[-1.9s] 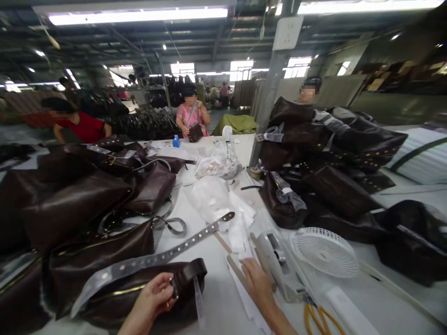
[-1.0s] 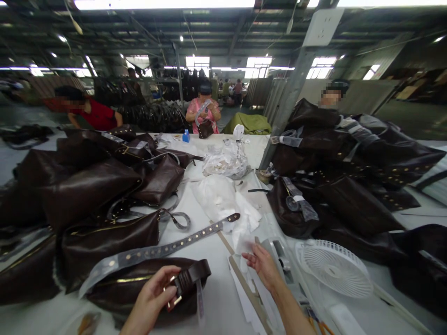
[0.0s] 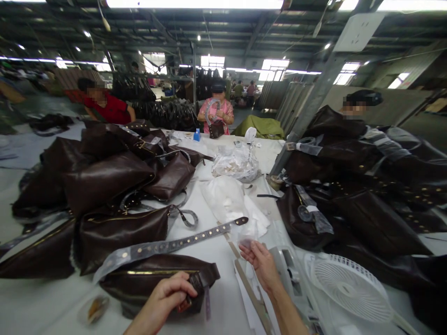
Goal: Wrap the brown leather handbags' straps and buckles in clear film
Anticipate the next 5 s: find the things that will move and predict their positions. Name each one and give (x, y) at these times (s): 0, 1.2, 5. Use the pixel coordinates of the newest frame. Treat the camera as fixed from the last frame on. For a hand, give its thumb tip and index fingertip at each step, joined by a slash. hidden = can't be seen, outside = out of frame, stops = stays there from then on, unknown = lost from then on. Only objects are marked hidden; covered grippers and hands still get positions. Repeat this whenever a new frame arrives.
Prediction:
brown leather handbag with gold buckle: (150, 284) (133, 315) hidden
small clear plastic sleeve: (247, 233) outside hidden
left hand: (193, 292)/(195, 298) (187, 322)/(184, 322) unknown
right hand: (252, 244)/(248, 247) (216, 319)/(205, 320) unknown

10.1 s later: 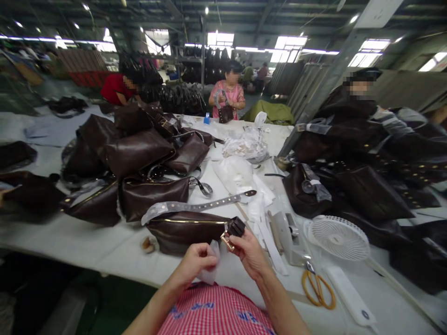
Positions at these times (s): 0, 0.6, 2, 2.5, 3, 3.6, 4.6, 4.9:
small clear plastic sleeve: (210, 263) (210, 264) (221, 256) (218, 258) (212, 264) stops
left hand: (217, 261)/(211, 262) (217, 260)/(212, 263) (221, 252)/(223, 261) (225, 250)/(227, 253) (220, 251)/(223, 260) (222, 251)/(224, 254) (220, 246)/(222, 253) (219, 245)/(222, 253)
right hand: (228, 237)/(229, 228) (225, 237)/(227, 227) (225, 238)/(227, 224) (226, 240)/(227, 223) (224, 238)/(225, 225) (223, 240)/(225, 226) (222, 241)/(220, 232) (226, 234)/(222, 228)

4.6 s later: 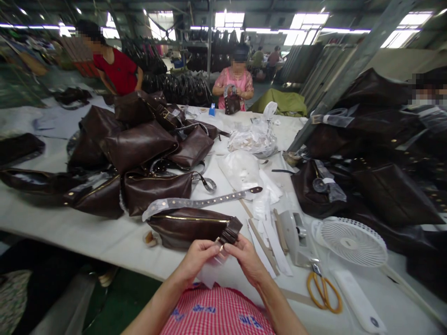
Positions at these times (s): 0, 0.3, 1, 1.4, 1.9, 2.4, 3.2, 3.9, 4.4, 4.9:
small clear plastic sleeve: (211, 266) (210, 266) (213, 265) (215, 264) (213, 264) (215, 263) (216, 260) (217, 259) (215, 260) (199, 259)
left hand: (221, 248)/(224, 254) (221, 247)/(224, 254) (224, 244)/(225, 254) (224, 243)/(226, 251) (225, 259)/(224, 245) (228, 253)/(225, 240) (222, 239)/(215, 242) (222, 239)/(218, 241) (224, 234)/(220, 239) (219, 243)/(214, 245)
right hand: (225, 244)/(222, 233) (229, 235)/(225, 228) (229, 236)/(226, 227) (230, 235)/(226, 226) (228, 235)/(226, 229) (229, 235)/(227, 230) (229, 234)/(225, 228) (230, 235)/(226, 228) (229, 233)/(226, 229) (233, 229)/(235, 238)

